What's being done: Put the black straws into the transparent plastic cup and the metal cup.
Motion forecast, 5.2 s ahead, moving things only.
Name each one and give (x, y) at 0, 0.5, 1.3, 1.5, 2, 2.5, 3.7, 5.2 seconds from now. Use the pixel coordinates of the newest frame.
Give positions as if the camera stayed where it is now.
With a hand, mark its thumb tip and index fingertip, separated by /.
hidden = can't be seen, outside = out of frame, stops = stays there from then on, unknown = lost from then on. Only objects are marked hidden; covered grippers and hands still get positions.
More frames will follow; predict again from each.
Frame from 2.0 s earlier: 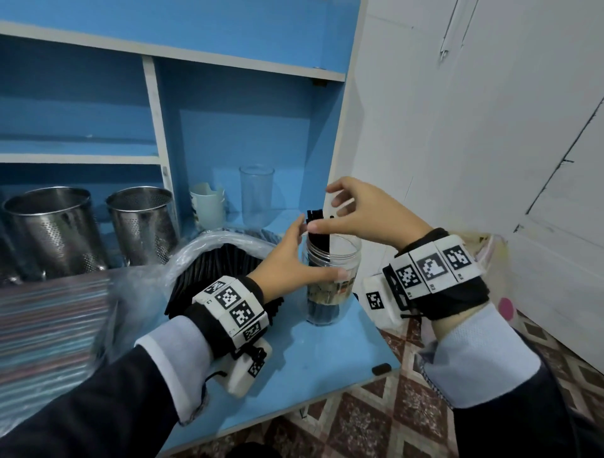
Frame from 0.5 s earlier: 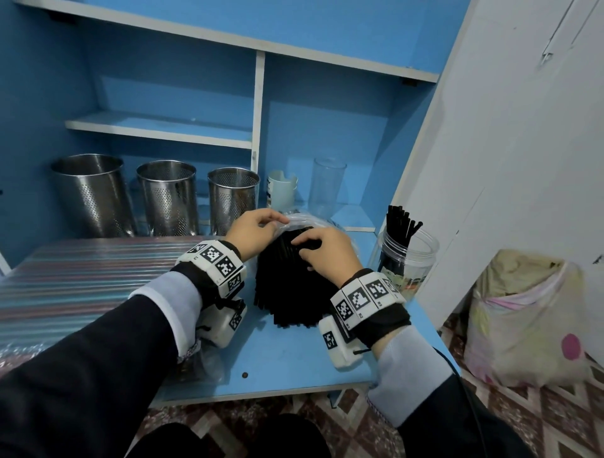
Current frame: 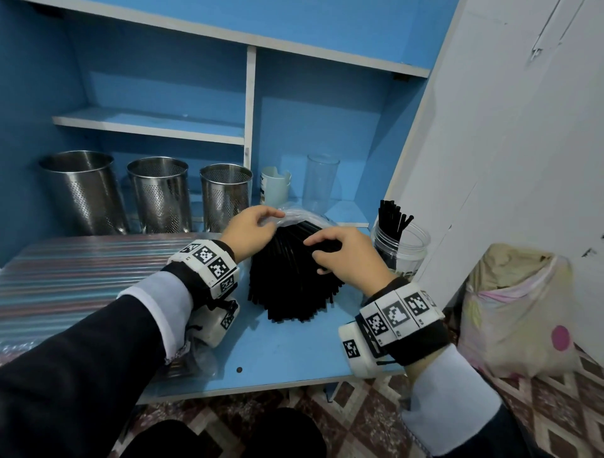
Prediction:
clear plastic jar with label: (400, 253) (400, 253) (400, 253) (400, 253) (400, 253) (400, 253) (398, 276) (391, 276)
bundle of black straws: hidden (326, 250) (367, 204) (377, 246) (380, 272) (430, 243) (400, 229) (403, 231)
left hand: (273, 225)/(285, 214) (332, 266)/(339, 241) (386, 226)/(384, 211) (409, 271)/(406, 249) (405, 290)/(406, 284) (440, 284)/(434, 245) (424, 264)/(406, 225) (270, 229)/(283, 227)
right hand: (317, 253)/(304, 243) (325, 259)/(311, 245) (374, 176)/(366, 157) (381, 201)/(368, 185) (374, 257)/(396, 210) (408, 247)/(417, 238) (392, 197)/(419, 154) (292, 239)/(289, 243)

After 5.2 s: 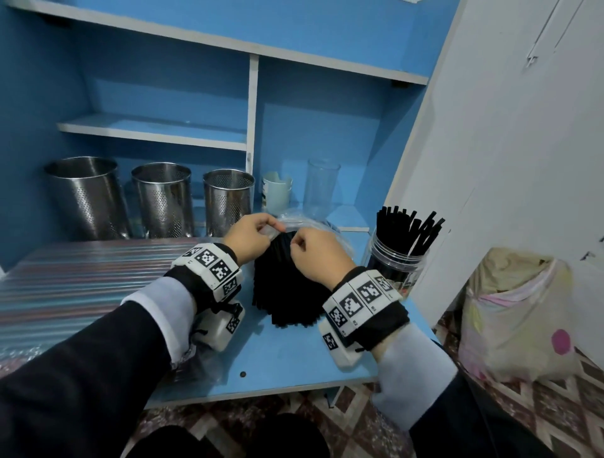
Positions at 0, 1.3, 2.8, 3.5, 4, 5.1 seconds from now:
clear plastic jar with label: (392, 271) (392, 271) (392, 271) (389, 284) (389, 283) (389, 277)
bundle of black straws: hidden (323, 257) (402, 227) (464, 185) (405, 233) hidden
left hand: (272, 234)/(285, 232) (322, 275)/(338, 240) (423, 262)/(418, 218) (414, 268)/(402, 224) (419, 267)/(407, 227) (284, 230)/(291, 226)
right hand: (294, 243)/(292, 247) (326, 273)/(308, 256) (376, 221)/(384, 218) (465, 152)/(472, 155) (391, 202)/(420, 162) (279, 253)/(284, 251)

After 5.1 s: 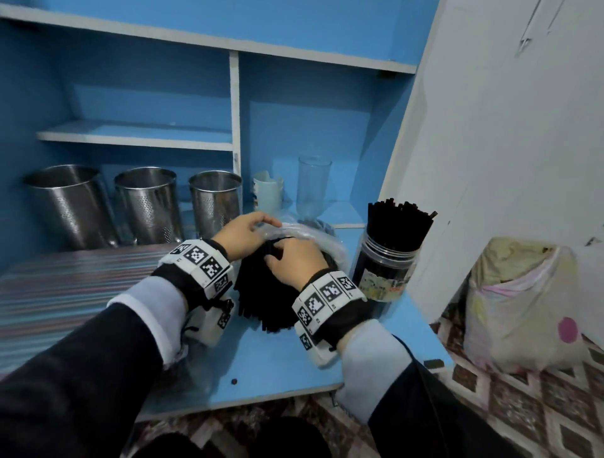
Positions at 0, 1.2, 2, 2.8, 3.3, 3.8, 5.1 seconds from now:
bundle of black straws: hidden hidden (315, 268) (354, 286) (370, 270) (477, 178) (390, 226)
left hand: (273, 231)/(280, 226) (264, 233)/(273, 224) (311, 285)/(327, 234) (372, 311)/(364, 297) (389, 300)/(389, 300) (425, 268)/(374, 187) (413, 266)/(389, 219)
right hand: (269, 254)/(274, 252) (271, 274)/(273, 260) (326, 289)/(317, 274) (342, 254)/(343, 207) (345, 284)/(354, 236) (457, 147)/(469, 155) (386, 197)/(384, 195)

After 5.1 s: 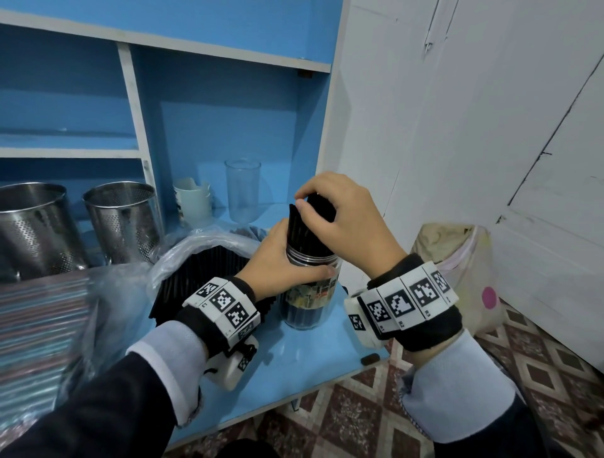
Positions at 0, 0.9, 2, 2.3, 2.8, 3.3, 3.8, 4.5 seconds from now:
bundle of black straws: hidden hidden hidden hidden (240, 284) (275, 274) (271, 293) (377, 190)
left hand: (337, 268)/(314, 221) (303, 281)/(287, 216) (176, 253)/(196, 247) (170, 259)/(193, 249) (237, 308)/(250, 252) (308, 299)/(291, 301) (309, 294)/(298, 307) (346, 269)/(292, 187)
right hand: (302, 200)/(300, 198) (285, 213)/(290, 181) (195, 290)/(185, 276) (204, 284)/(195, 277) (249, 305)/(231, 298) (255, 222)/(251, 214) (243, 261)/(267, 212) (340, 176)/(344, 191)

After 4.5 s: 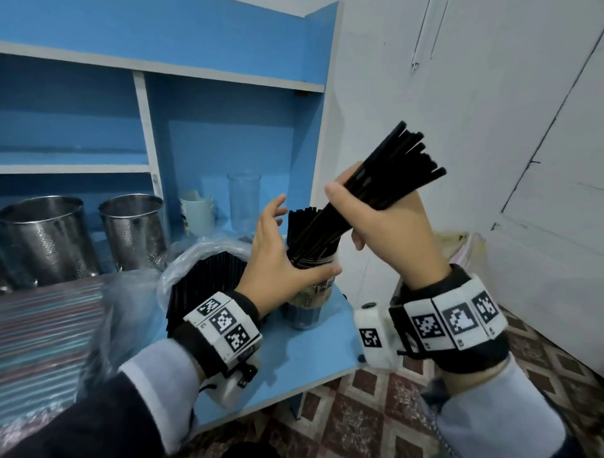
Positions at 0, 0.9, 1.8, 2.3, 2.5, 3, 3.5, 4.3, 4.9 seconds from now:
bundle of black straws: (363, 195) (333, 190) (315, 211) (311, 235) (309, 236) hidden hidden hidden hidden
left hand: (340, 268)/(291, 195) (330, 279)/(314, 230) (329, 281)/(305, 231) (334, 280)/(311, 235) (330, 276)/(313, 237) (314, 278)/(296, 228) stops
right hand: (332, 185)/(335, 197) (310, 187)/(319, 198) (316, 187)/(314, 159) (310, 216)/(306, 201) (305, 227)/(302, 215) (304, 229)/(313, 201) (303, 226)/(303, 223) (317, 210)/(316, 199) (310, 222)/(307, 228)

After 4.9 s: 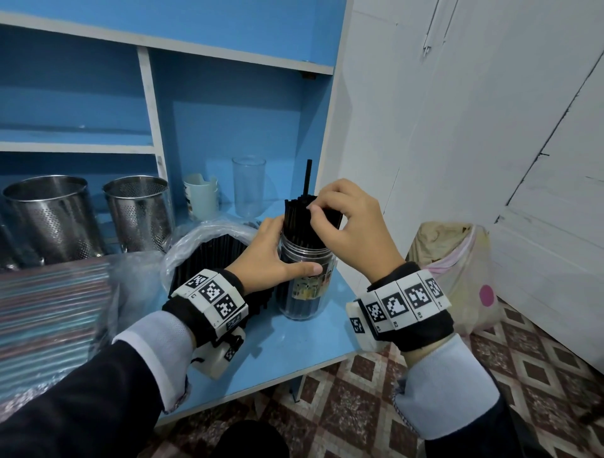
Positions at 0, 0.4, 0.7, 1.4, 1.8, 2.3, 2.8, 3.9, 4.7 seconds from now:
clear plastic jar with label: (305, 280) (305, 280) (304, 280) (305, 282) (306, 281) (305, 232) (286, 166) (280, 184) (280, 184)
tall transparent plastic cup: (249, 187) (249, 187) (249, 187) (249, 187) (249, 187) (249, 187) (249, 187) (249, 187) (251, 174)
left hand: (319, 265)/(302, 215) (318, 267)/(298, 215) (320, 266)/(302, 217) (313, 270)/(301, 218) (303, 261)/(300, 225) (281, 210)/(272, 191) (166, 181)/(109, 159) (170, 199)/(111, 180) (175, 195)/(97, 173)
right hand: (317, 206)/(313, 212) (311, 198)/(309, 185) (297, 213)/(302, 182) (308, 207)/(314, 195) (309, 250)/(347, 189) (300, 219)/(316, 192) (274, 149)/(302, 147) (244, 168)/(269, 177) (242, 156)/(266, 157)

